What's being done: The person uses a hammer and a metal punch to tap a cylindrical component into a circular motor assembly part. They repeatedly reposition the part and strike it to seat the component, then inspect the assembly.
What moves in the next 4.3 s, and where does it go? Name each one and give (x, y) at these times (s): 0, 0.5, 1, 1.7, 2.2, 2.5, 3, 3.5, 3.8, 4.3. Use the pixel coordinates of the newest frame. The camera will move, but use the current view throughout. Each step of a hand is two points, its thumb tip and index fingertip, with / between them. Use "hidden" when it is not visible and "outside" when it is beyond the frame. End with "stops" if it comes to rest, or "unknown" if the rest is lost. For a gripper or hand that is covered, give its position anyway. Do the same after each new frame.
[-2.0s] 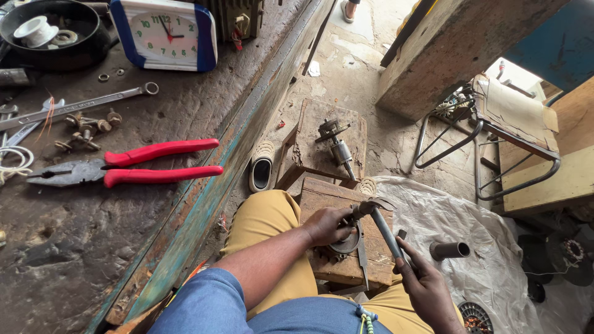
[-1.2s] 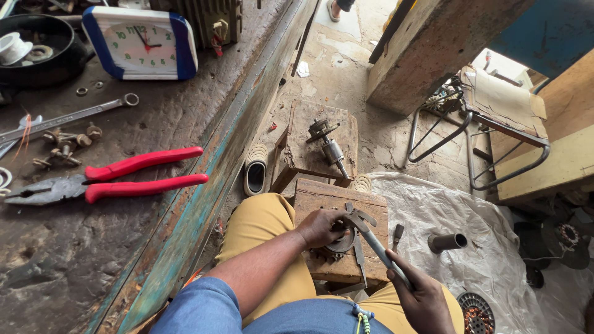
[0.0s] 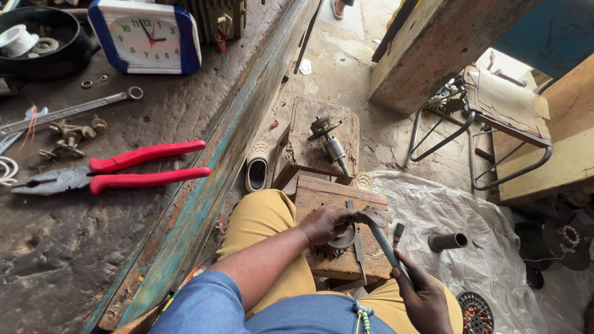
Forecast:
claw hammer with grey handle: (383, 243) (389, 239) (386, 240) (382, 237) (386, 239) (387, 240) (390, 239) stops
right hand: (395, 275)/(398, 253) (400, 269)/(401, 249) (397, 270)/(399, 249) (394, 267)/(398, 246) (396, 268)/(401, 248) (397, 267)/(403, 247) (402, 268)/(406, 248) (405, 266)/(408, 247) stops

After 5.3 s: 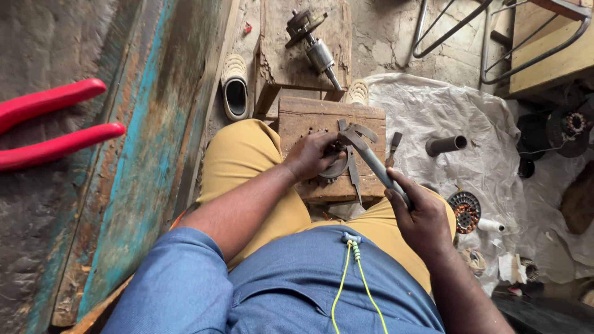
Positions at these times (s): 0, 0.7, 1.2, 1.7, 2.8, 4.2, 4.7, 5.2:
claw hammer with grey handle: (376, 166) (379, 164) (390, 167) (390, 163) stops
right hand: (389, 194)/(392, 172) (390, 193)/(395, 172) (399, 197)/(403, 174) stops

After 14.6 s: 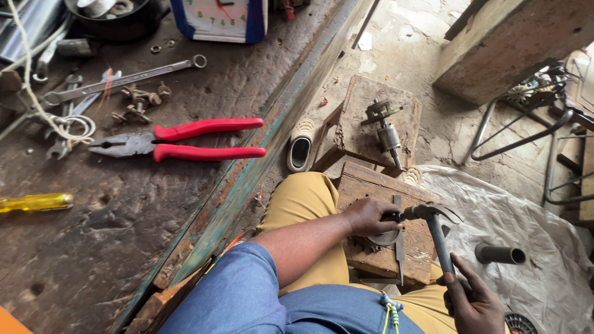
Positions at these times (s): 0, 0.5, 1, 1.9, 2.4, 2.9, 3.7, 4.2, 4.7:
claw hammer with grey handle: (441, 246) (455, 248) (451, 254) (441, 256) (442, 261) (444, 265) (436, 245) (440, 248) (462, 262)
left hand: (400, 229)/(398, 218) (405, 225)/(404, 211) (408, 238)/(407, 225) (404, 240)/(406, 229) (405, 238)/(411, 227) (403, 239)/(407, 227) (401, 233)/(402, 223) stops
right hand: (449, 278)/(454, 258) (464, 278)/(469, 257) (462, 285)/(466, 264) (451, 290)/(456, 269) (450, 294)/(456, 273) (451, 297)/(456, 276) (443, 274)/(451, 260) (449, 260)/(457, 247) (449, 264)/(456, 252)

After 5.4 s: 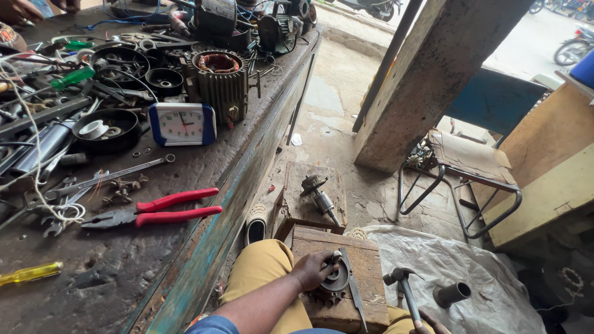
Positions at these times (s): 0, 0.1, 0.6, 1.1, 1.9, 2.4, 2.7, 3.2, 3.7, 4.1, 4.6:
claw hammer with grey handle: (409, 299) (408, 300) (402, 304) (402, 309) stops
right hand: (409, 312)/(414, 301) (410, 315)/(414, 304) (410, 327)/(411, 317) (408, 331)/(410, 320) stops

